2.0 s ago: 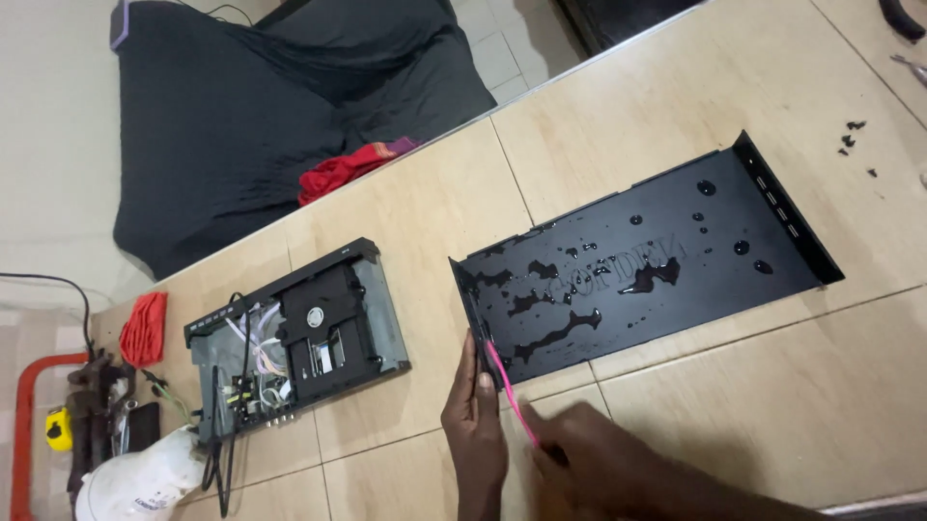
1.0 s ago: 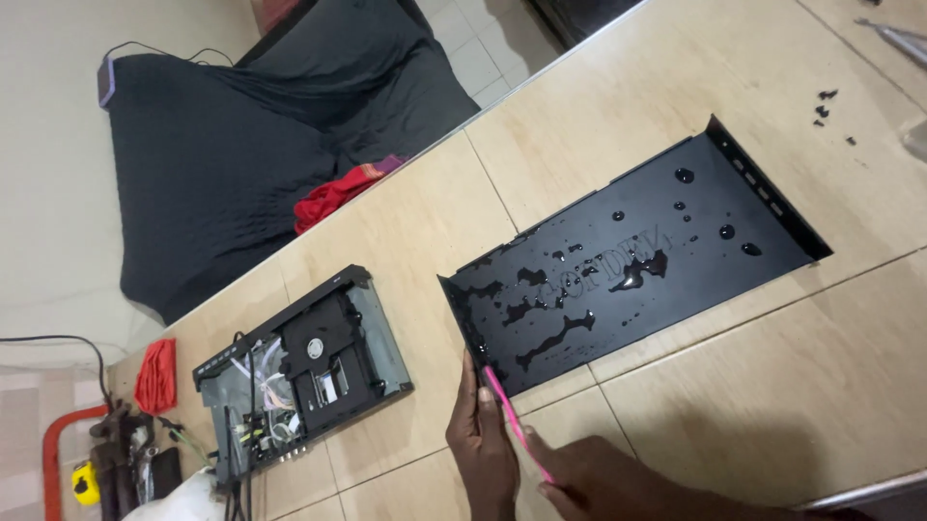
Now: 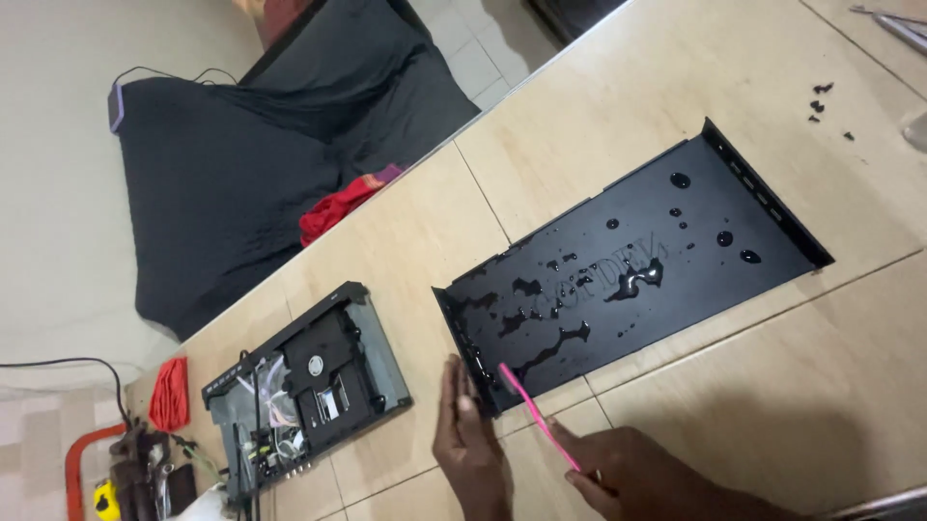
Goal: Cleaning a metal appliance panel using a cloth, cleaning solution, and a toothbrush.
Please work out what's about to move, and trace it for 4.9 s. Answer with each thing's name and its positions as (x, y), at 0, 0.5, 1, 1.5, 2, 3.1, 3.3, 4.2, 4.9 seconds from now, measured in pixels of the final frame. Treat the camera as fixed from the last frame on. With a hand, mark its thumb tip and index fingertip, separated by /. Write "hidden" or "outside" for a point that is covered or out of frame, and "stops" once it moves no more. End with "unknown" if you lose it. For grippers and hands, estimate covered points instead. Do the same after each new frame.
pink toothbrush: (540, 421) (486, 374) (477, 362) (464, 329) (464, 320) (481, 364) (530, 442) (502, 417) (524, 432)
left hand: (463, 393)/(448, 360) (427, 297)/(430, 264) (411, 299)/(426, 261) (417, 291)/(426, 260) (420, 294)/(422, 264) (390, 327)/(417, 264) (389, 322)/(414, 265) (400, 403)/(437, 319) (400, 406)/(436, 319)
right hand: (568, 478)/(540, 416) (503, 417)/(484, 366) (503, 404)/(475, 355) (489, 369)/(466, 325) (486, 356)/(465, 323) (516, 415)/(486, 355) (535, 436)/(583, 496) (530, 469)/(500, 414) (558, 487)/(526, 433)

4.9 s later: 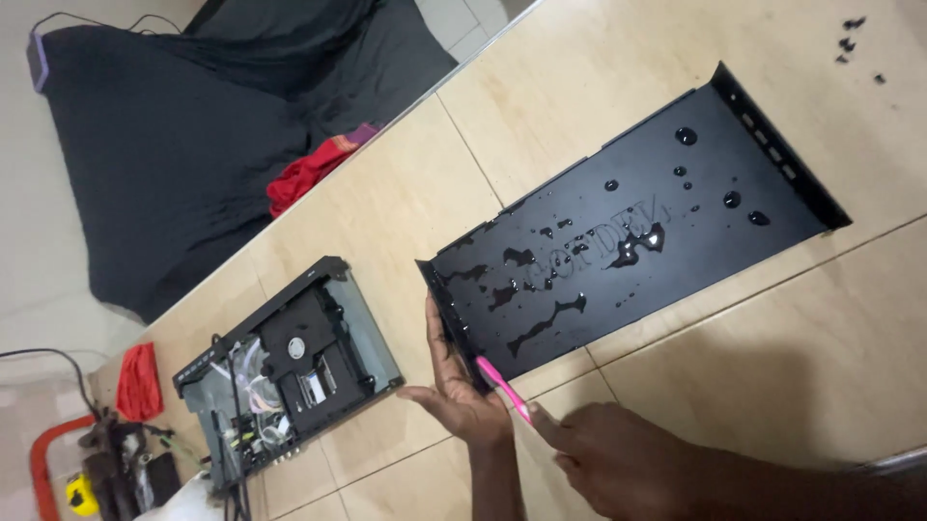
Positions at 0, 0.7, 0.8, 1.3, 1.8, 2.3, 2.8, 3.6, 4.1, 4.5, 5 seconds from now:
pink toothbrush: (524, 411) (532, 418) (539, 412) (587, 366) (565, 341) (698, 281) (587, 329) (636, 339) (615, 290) (561, 267) (499, 245)
left hand: (396, 396)/(430, 299) (396, 399)/(430, 302) (395, 402)/(428, 303) (438, 385)/(422, 332) (515, 390)/(462, 357) (518, 385)/(470, 350) (520, 381)/(474, 344) (530, 375)/(448, 336) (512, 365)/(441, 335) (489, 361)/(436, 333) (440, 311)/(404, 279)
right hand: (560, 465)/(526, 412) (556, 471)/(525, 405) (579, 474)/(532, 409) (665, 385)/(595, 360) (583, 340)/(565, 323) (701, 273)/(716, 266) (593, 330)/(607, 310) (664, 339)/(658, 318) (643, 301)/(630, 291) (601, 269)/(577, 253) (532, 246)/(509, 235)

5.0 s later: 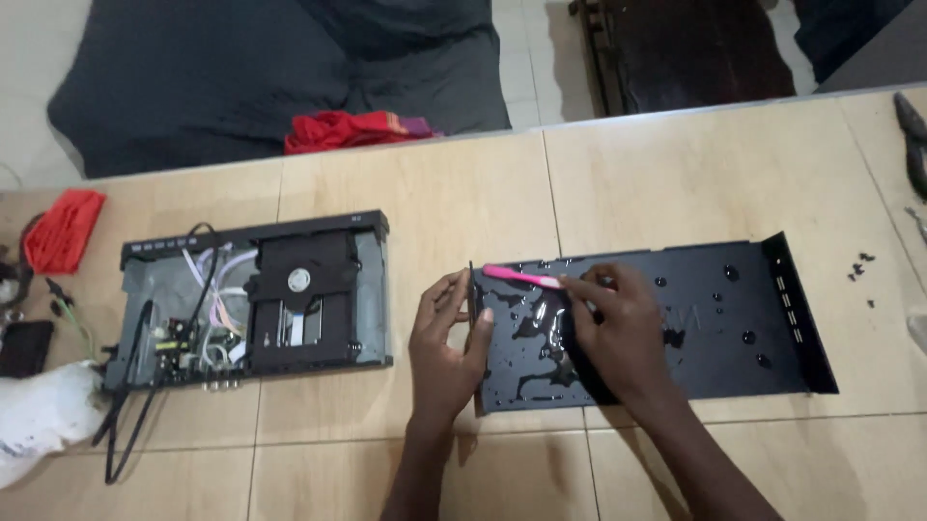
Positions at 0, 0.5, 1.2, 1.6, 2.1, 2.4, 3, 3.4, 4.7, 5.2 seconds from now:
pink toothbrush: (550, 282) (646, 266) (565, 277) (612, 315) (666, 310) (681, 357) (718, 406) (734, 416) (686, 455) (724, 435)
right hand: (579, 297)/(565, 278) (671, 274)/(660, 265) (566, 273)/(583, 274) (618, 308)/(631, 306) (667, 314)/(689, 323) (716, 414)/(697, 369) (715, 447)/(729, 419) (739, 459)/(756, 426) (695, 492)/(702, 476) (721, 490)/(735, 459)

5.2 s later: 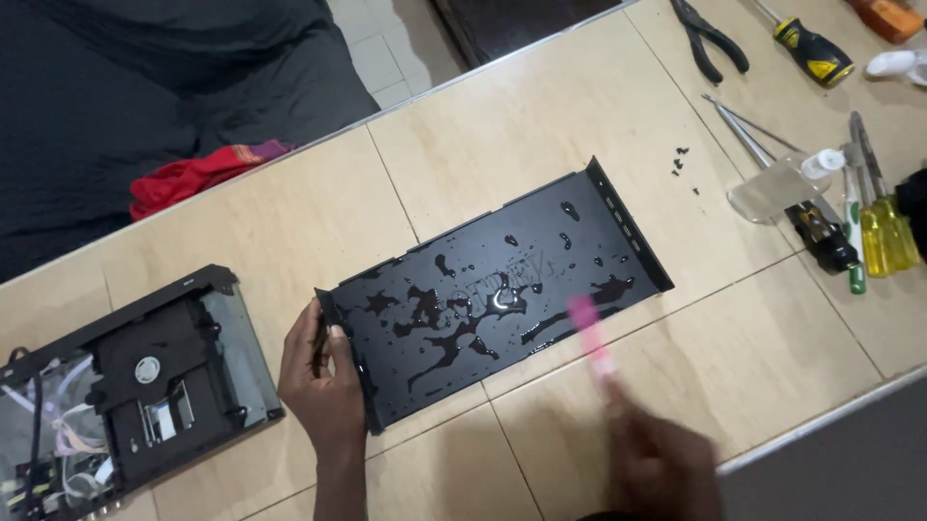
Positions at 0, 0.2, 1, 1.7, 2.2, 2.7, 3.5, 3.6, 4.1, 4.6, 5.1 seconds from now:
pink toothbrush: (601, 362) (596, 370) (582, 366) (559, 328) (628, 306) (569, 367) (624, 335) (656, 316) (619, 243) (625, 294) (594, 263)
left hand: (335, 332)/(314, 303) (335, 330)/(314, 302) (333, 332)/(313, 302) (331, 330)/(312, 300) (338, 334)/(303, 303) (507, 391)/(504, 363) (565, 339)/(537, 292) (593, 321)/(543, 247) (603, 322)/(526, 221) (608, 325)/(531, 222) (545, 300)/(480, 217)
right hand: (610, 414)/(615, 380) (590, 411)/(597, 378) (619, 379)/(602, 354) (575, 327)/(561, 317) (658, 316)/(659, 306) (605, 402)/(596, 370) (632, 380)/(638, 352) (648, 365)/(657, 342) (638, 301)/(628, 263) (625, 341)/(622, 331) (598, 315)/(596, 275)

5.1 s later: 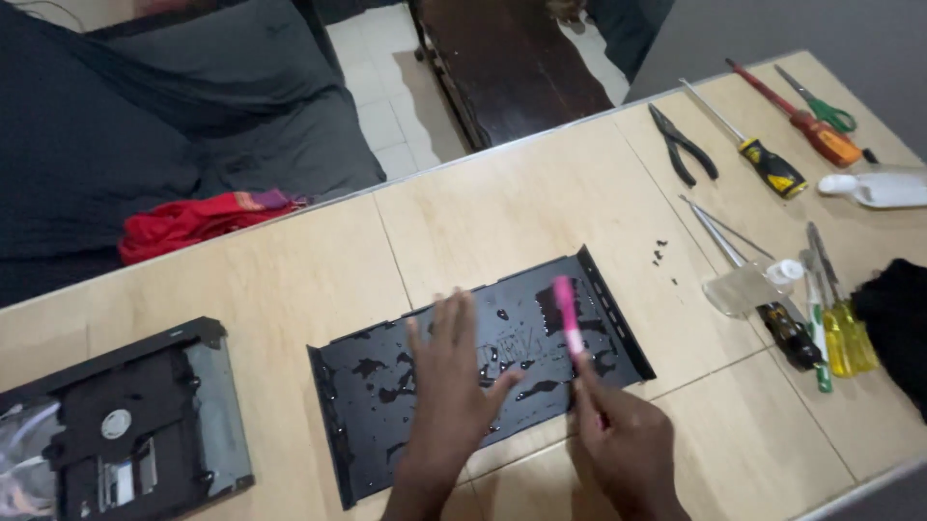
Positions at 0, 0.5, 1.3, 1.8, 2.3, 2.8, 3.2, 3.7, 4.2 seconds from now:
pink toothbrush: (575, 342) (544, 326) (498, 343) (502, 340) (466, 345) (494, 369) (489, 407) (568, 375) (614, 410)
left hand: (527, 374)/(468, 289) (423, 358)/(399, 313) (375, 364)/(394, 309) (358, 376)/(392, 306) (357, 382)/(392, 308) (361, 377)/(390, 309) (363, 376)/(390, 310) (374, 355)/(391, 310) (381, 349)/(391, 308)
right hand: (577, 393)/(577, 354) (564, 372)/(556, 341) (518, 389)/(506, 359) (504, 388)/(501, 359) (471, 400)/(459, 368) (524, 415)/(506, 389) (519, 445)/(514, 429) (567, 444)/(567, 400) (601, 461)/(609, 488)

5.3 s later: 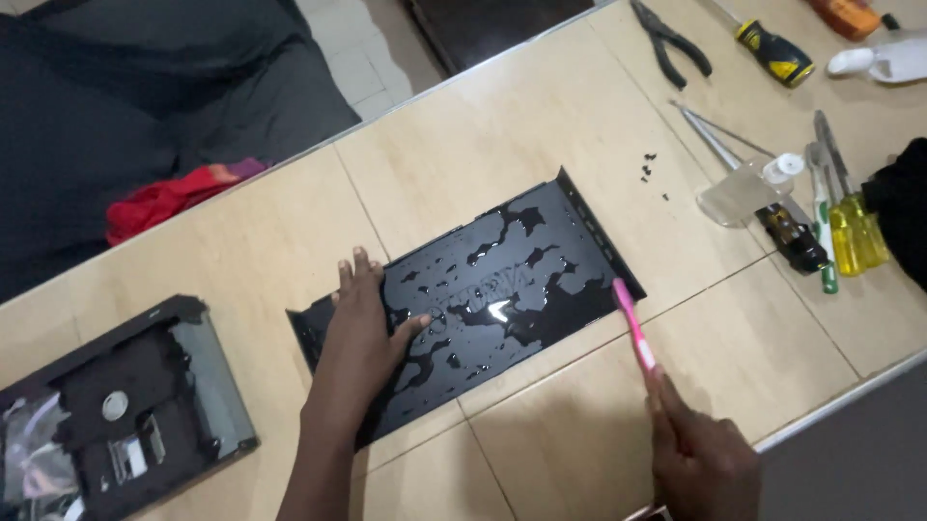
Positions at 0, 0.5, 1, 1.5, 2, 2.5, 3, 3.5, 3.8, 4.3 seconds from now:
pink toothbrush: (645, 352) (646, 347) (635, 319) (642, 349) (617, 291) (579, 237) (626, 308) (585, 236) (624, 297) (598, 253)
left hand: (428, 319)/(374, 262) (540, 330)/(472, 213) (579, 341)/(516, 203) (580, 342)/(519, 202) (580, 341)/(517, 199) (568, 326)/(521, 200) (579, 346)/(521, 201) stops
right hand: (638, 405)/(643, 429) (666, 392)/(661, 365) (649, 356)/(642, 351) (639, 378)/(640, 368) (619, 327)/(625, 311) (590, 272)/(582, 258) (636, 350)/(635, 328) (605, 283)/(594, 256) (641, 341)/(628, 303) (619, 304)/(604, 270)

